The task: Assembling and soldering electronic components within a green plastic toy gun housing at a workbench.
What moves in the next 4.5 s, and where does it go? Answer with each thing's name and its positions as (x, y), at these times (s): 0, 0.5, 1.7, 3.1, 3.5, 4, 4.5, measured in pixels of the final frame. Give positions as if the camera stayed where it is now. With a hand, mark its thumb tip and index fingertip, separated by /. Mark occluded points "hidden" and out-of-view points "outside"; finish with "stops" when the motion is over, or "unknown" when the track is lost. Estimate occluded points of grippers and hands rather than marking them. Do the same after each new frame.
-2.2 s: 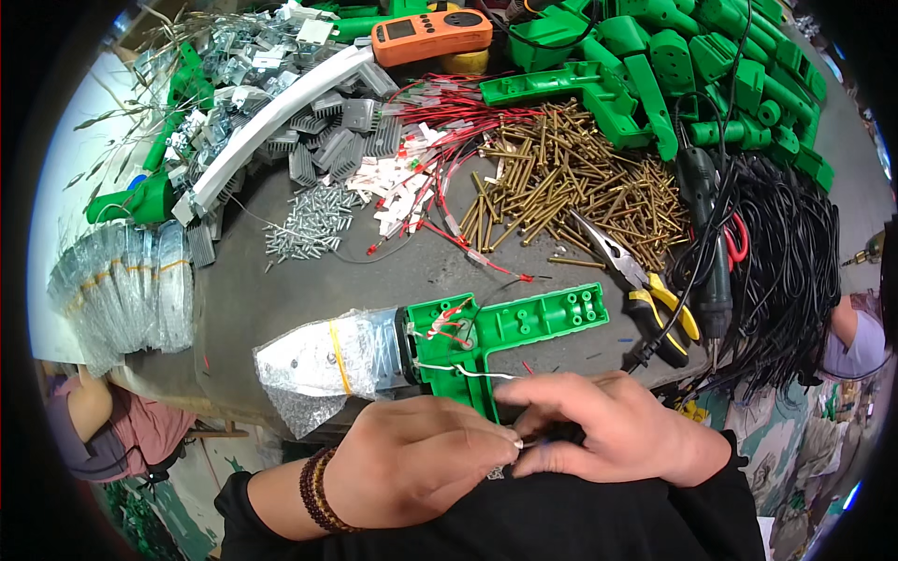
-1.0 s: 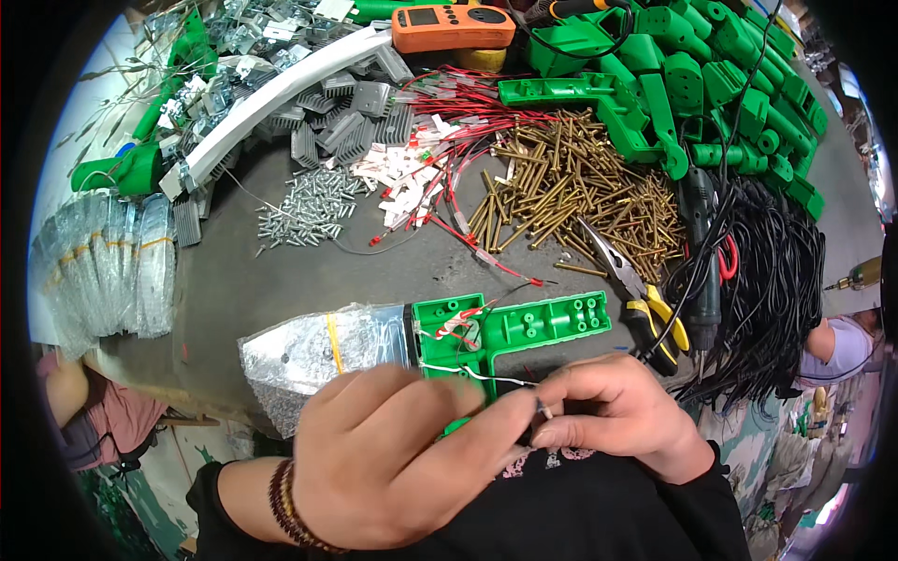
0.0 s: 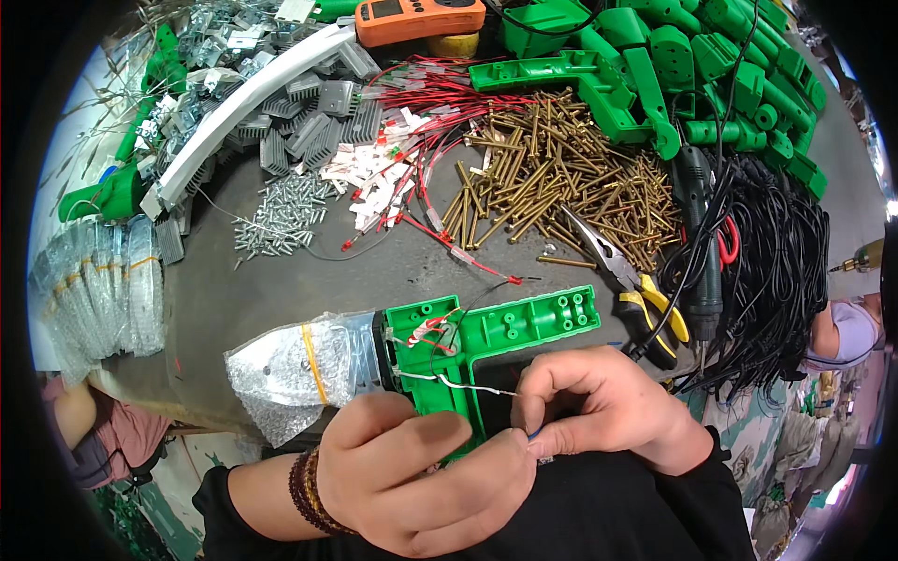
green gun housing with bubble-wrapped metal plate: (425, 345) (425, 345) (425, 345) (425, 345) (425, 345) (515, 323) (521, 318)
black power cord: (537, 435) (540, 419) (565, 381) (537, 443) (601, 385) (536, 388) (562, 354)
left hand: (482, 467)/(520, 466) (459, 454)/(481, 441) (461, 396)/(482, 376) (475, 422)/(472, 406) (492, 440)/(464, 355) (486, 354)/(489, 340) (500, 362)/(509, 343)
right hand: (526, 459)/(529, 430) (526, 438)/(519, 420) (523, 386)/(522, 372) (520, 427)/(513, 402) (547, 406)/(548, 386) (547, 389)/(537, 360) (512, 372)/(519, 349)

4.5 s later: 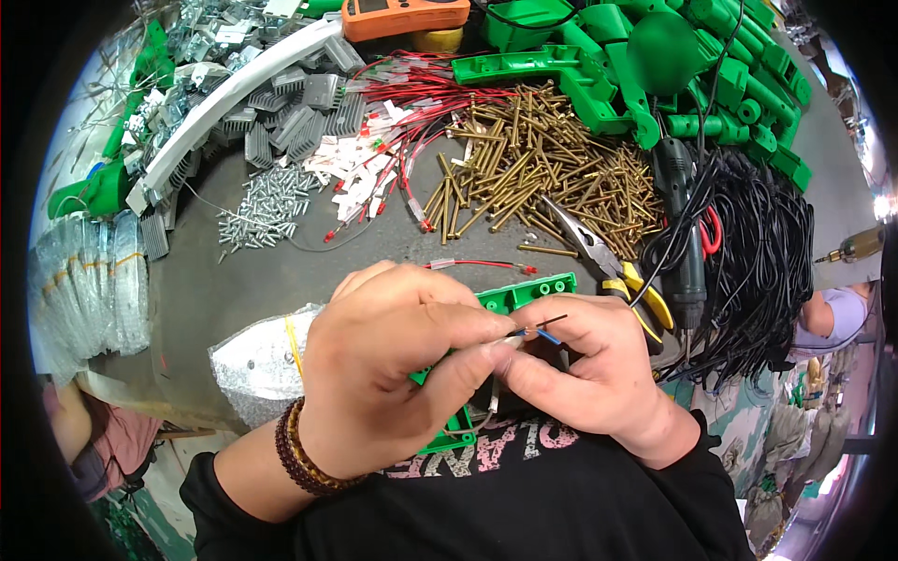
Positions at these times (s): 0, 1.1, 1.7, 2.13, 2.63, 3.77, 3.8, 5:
black power cord: (544, 341) (519, 362) (521, 367) (517, 370) (501, 374) (485, 360) (487, 362) (495, 355)
small white insulating sleeve: hidden hidden hidden hidden hidden (380, 158) (378, 159) (512, 352)
left hand: (483, 350)/(491, 330) (494, 372)/(501, 359) (491, 380)/(497, 366) (492, 385)/(499, 374) (491, 379)/(500, 368) (509, 370)/(516, 353) (508, 370)/(514, 352) (504, 369)/(507, 353)
right hand: (495, 360)/(501, 337) (531, 336)/(555, 356) (539, 405)/(565, 351) (529, 360)/(557, 356) (648, 338)/(642, 349) (395, 166)/(393, 145) (396, 167)/(393, 145) (563, 357)/(551, 342)

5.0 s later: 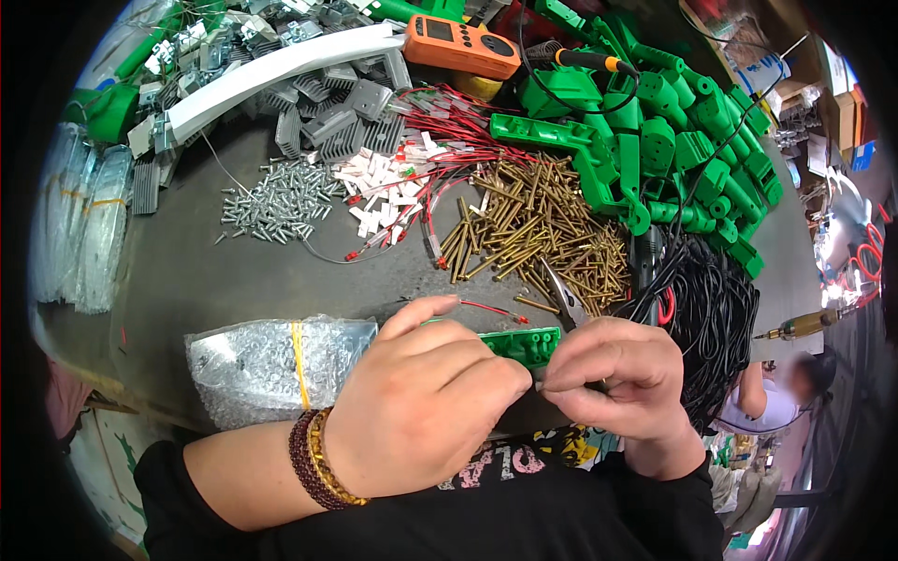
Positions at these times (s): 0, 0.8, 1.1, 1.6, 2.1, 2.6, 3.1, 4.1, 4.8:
green gun housing with bubble-wrapped metal plate: (498, 344) (498, 344) (498, 344) (350, 382) (361, 357) stops
black power cord: (537, 386) (534, 385) (541, 402) (539, 381) (532, 357) (544, 364) stops
small white insulating sleeve: (540, 384) (524, 386) (449, 365) stops
black and yellow soldering iron: (578, 58) (578, 58) (578, 58) (578, 58) (578, 58) (578, 58) (702, 72) (637, 248) (639, 250)
thin silver solder wire: (327, 258) (327, 258) (327, 258) (327, 258) (327, 258) (327, 258) (344, 260) (428, 370) (430, 352)
long white paper strip: (278, 67) (278, 67) (278, 67) (278, 67) (278, 67) (278, 67) (278, 67) (320, 127) (316, 120)
left hand: (504, 401)/(514, 386) (494, 399)/(513, 373) (400, 435)/(396, 277) (295, 424)/(299, 299) (391, 448)/(410, 428) (370, 451)/(389, 436) (358, 303)/(337, 250) (415, 360)/(397, 359) (415, 339)/(403, 341)
right hand: (553, 394)/(551, 381) (554, 385)/(563, 372) (543, 405)/(548, 381) (556, 386)/(559, 373) (551, 371)/(557, 354) (634, 102)/(642, 73) (756, 92)/(743, 64) (717, 223)/(690, 191) (720, 228)/(695, 197)

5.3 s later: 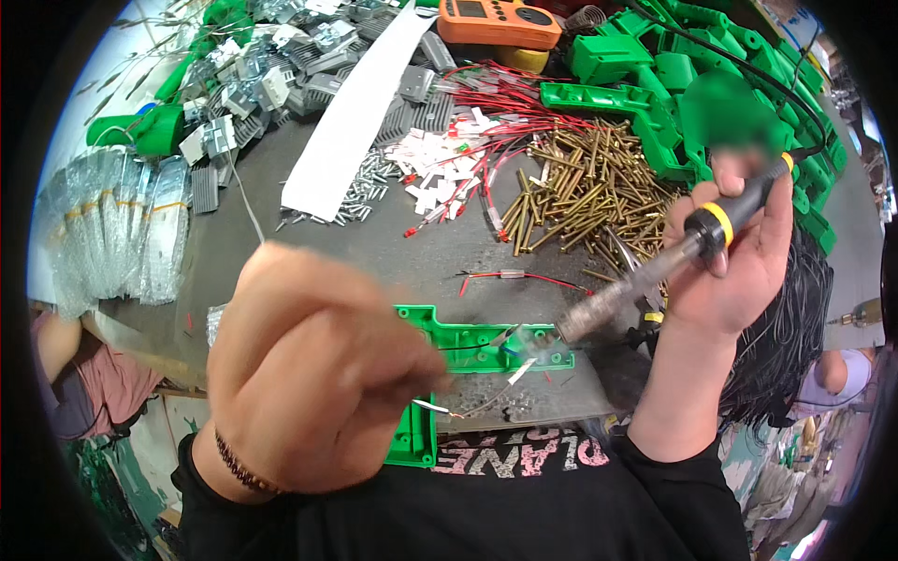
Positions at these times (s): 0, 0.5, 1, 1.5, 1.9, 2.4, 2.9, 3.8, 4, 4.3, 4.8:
black power cord: (617, 341) (617, 341) (617, 341) (617, 341) (617, 341) (617, 341) (617, 341) (617, 341) (617, 341) (607, 342) (587, 345)
black and yellow soldering iron: (713, 224) (630, 273) (620, 280) (617, 283) (625, 281) (658, 238) (663, 225) outside (616, 18) (608, 17) (608, 17)
thin silver solder wire: (253, 217) (280, 272) (287, 271) (290, 270) (290, 268) (274, 257) (262, 237) (354, 282) stops
long white paper strip: (354, 119) (337, 131) stops
left hand: (407, 368)/(409, 379) (421, 428)/(420, 428) (430, 429)/(421, 427) (432, 428)/(419, 426) (422, 424)/(412, 424) (385, 356)/(366, 353) (366, 330)/(347, 328) (315, 270)/(287, 197) (382, 413)/(370, 393) (407, 403)/(423, 390) (422, 408)/(406, 403)
right hand: (790, 185)/(757, 145) (731, 181)/(674, 149) (731, 186)/(670, 154) (735, 192)/(672, 153) (741, 185)/(682, 149) (766, 197)/(715, 156) (767, 197)/(720, 155) (683, 8)/outside (646, 34)/(645, 8) (574, 359)/(580, 329) (513, 387)/(524, 363)

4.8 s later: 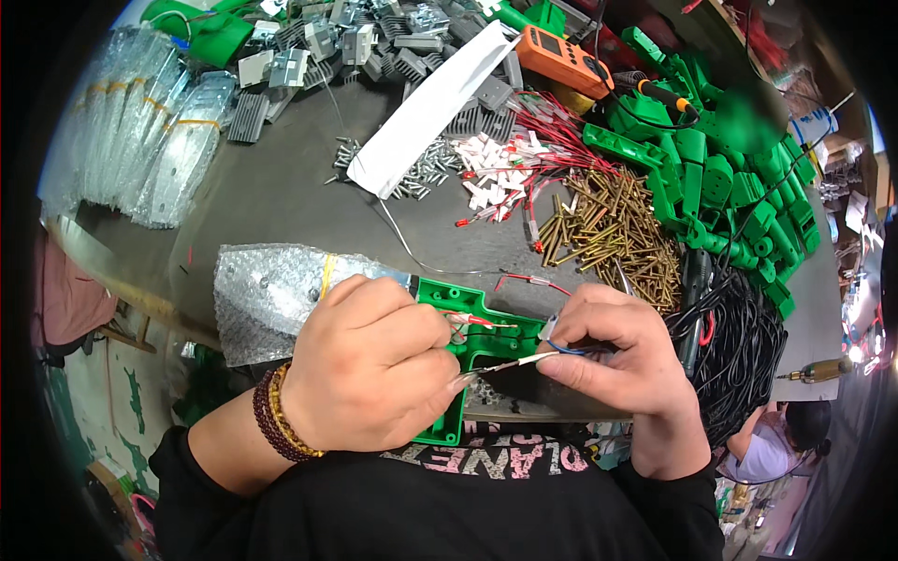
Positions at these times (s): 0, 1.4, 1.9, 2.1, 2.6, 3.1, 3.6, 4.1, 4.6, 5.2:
green gun housing with bubble-wrapped metal plate: (452, 316) (448, 322) (445, 317) (447, 314) (451, 313) (449, 330) (446, 325) (443, 327) (433, 326) (429, 314)
black power cord: (589, 351) (603, 330) stops
grey finned heat sink: (248, 118) (248, 118) (248, 118) (248, 118) (248, 118) (248, 118) (278, 94) (279, 114) (237, 240) (389, 401)
left hand: (450, 384)/(442, 376) (402, 389)/(415, 328) (393, 380)/(399, 330) (402, 377)/(404, 323) (403, 379)/(416, 308) (343, 250)/(350, 209) (278, 103)/(298, 65) (285, 127)/(287, 97) (230, 210)/(206, 222) (382, 435)/(400, 384)
right hand: (538, 373)/(549, 353) (447, 394)/(436, 357) (439, 386)/(437, 358) (440, 379)/(442, 359) (446, 381)/(447, 356) (467, 414)/(449, 372) (474, 434)/(456, 411) (474, 449)/(458, 435) (450, 446)/(434, 430) (463, 431)/(452, 420)

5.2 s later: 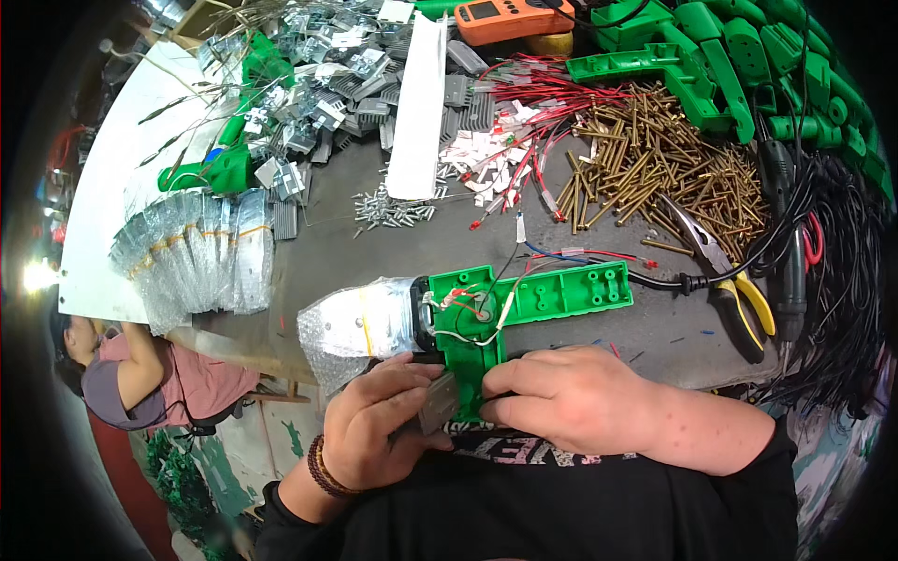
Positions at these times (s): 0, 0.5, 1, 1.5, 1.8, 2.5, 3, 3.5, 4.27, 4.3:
green gun housing with bubble-wrapped metal plate: (464, 318) (462, 309) (464, 309) (466, 312) (463, 312) (448, 296) (463, 317) (474, 309) (465, 322) (465, 322)
metal thermostat with probe wire: hidden hidden hidden hidden hidden hidden (284, 46) outside (513, 446) (511, 443)
left hand: (450, 433)/(429, 388) (448, 425)/(433, 386) (450, 436)/(429, 391) (451, 438)/(433, 381) (457, 433)/(435, 386) (583, 472)/(613, 327) (320, 79)/(323, 76) unknown
right hand: (526, 423)/(508, 414) (523, 427)/(514, 416) (517, 430)/(520, 418) (516, 431)/(522, 419) (518, 431)/(522, 421) (513, 433)/(475, 408) (509, 417)/(495, 399) (516, 431)/(500, 414) (567, 480)/(516, 425) (565, 467)/(521, 421)

